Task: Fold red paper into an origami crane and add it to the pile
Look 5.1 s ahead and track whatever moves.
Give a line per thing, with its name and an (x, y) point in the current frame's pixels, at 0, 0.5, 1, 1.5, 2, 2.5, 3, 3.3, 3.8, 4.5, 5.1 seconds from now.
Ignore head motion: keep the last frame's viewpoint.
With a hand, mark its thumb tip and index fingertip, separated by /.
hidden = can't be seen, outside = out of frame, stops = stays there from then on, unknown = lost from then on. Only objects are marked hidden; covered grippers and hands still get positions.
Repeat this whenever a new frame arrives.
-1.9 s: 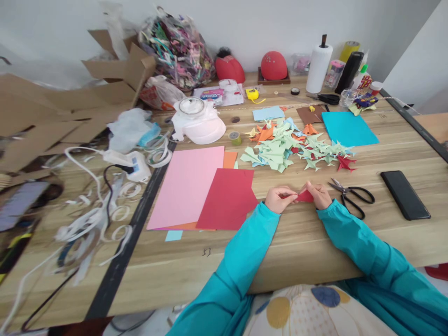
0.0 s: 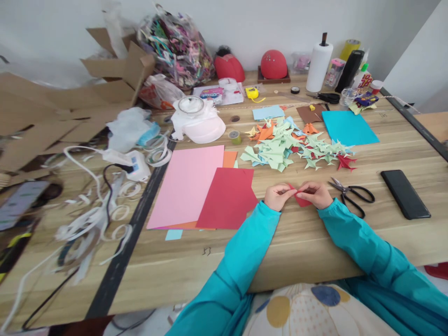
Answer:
left hand: (298, 191)/(295, 196) (298, 191)/(297, 193) (297, 190)/(298, 193) (291, 185)/(294, 191) (304, 196)/(297, 193) (301, 192)/(299, 192) (301, 193)/(300, 194) (301, 193)/(299, 192) (299, 192)/(298, 194) (303, 196)/(303, 198) (305, 197)/(301, 200)
right hand: (297, 196)/(299, 193) (298, 197)/(299, 195) (298, 198)/(299, 196) (298, 199)/(300, 198) (301, 190)/(303, 190) (301, 190)/(300, 187) (300, 192)/(300, 190) (301, 193)/(301, 190) (300, 194)/(299, 191) (298, 194)/(308, 203) (300, 189)/(305, 200)

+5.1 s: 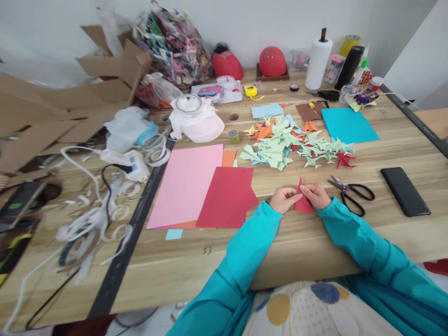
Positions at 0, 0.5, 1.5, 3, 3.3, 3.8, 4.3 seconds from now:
small folded red paper: (302, 200) (301, 200) (304, 196) (305, 192) (306, 192) (303, 199) (297, 187)
left hand: (305, 196)/(301, 198) (305, 195)/(296, 201) (302, 193)/(301, 198) (301, 193)/(298, 202) (302, 193)/(294, 204) (304, 196)/(298, 195) (295, 187)/(292, 183)
right hand: (300, 188)/(305, 199) (300, 187)/(306, 199) (302, 183)/(307, 195) (305, 179)/(311, 192) (306, 178)/(312, 191) (299, 188)/(306, 199) (299, 188)/(297, 189)

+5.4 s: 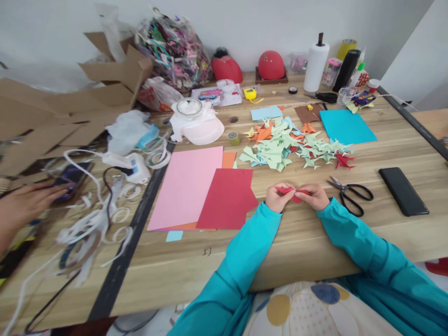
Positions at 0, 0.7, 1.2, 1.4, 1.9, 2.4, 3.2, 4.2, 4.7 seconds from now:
small folded red paper: (295, 194) (296, 194) (299, 189) (299, 188) (300, 184) (301, 186) stops
right hand: (296, 195)/(296, 198) (298, 192)/(297, 197) (295, 196)/(294, 196) (295, 196)/(294, 195) (298, 190)/(301, 192) (299, 186)/(301, 191) (302, 184)/(300, 187) (298, 189)/(300, 193) (300, 186)/(299, 191)

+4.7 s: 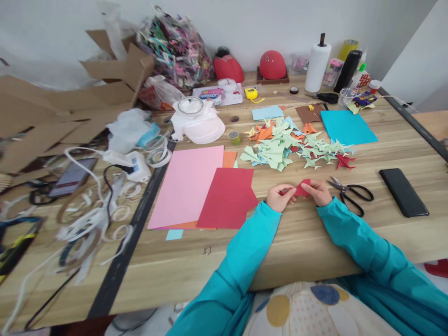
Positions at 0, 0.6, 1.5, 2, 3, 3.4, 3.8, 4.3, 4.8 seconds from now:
small folded red paper: (302, 189) (300, 184) (299, 180) (302, 181) (305, 183) (305, 176) (303, 175) (299, 179) (301, 182)
left hand: (298, 190)/(296, 189) (299, 190)/(295, 186) (297, 188)/(292, 185) (300, 191)/(295, 184) (299, 191)/(293, 187) (294, 186)/(293, 183) (292, 185)/(290, 176) (295, 190)/(293, 184) (298, 193)/(297, 188)
right hand: (301, 186)/(299, 191) (297, 191)/(298, 191) (306, 180)/(309, 189) (299, 189)/(299, 189) (298, 191)/(301, 193) (304, 182)/(306, 185) (311, 175)/(312, 184) (302, 189)/(307, 171) (297, 193)/(298, 189)

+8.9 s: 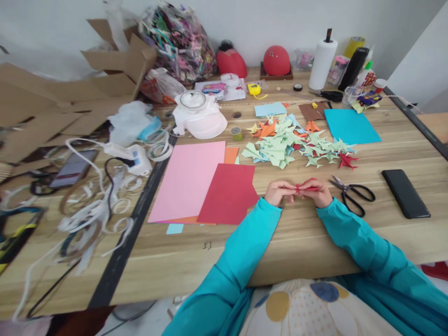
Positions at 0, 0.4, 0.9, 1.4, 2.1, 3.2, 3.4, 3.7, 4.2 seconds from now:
right hand: (299, 192)/(300, 189) (304, 187)/(305, 184) (303, 187)/(305, 184) (305, 186)/(306, 183) (306, 186)/(306, 183) (303, 189)/(304, 185) stops

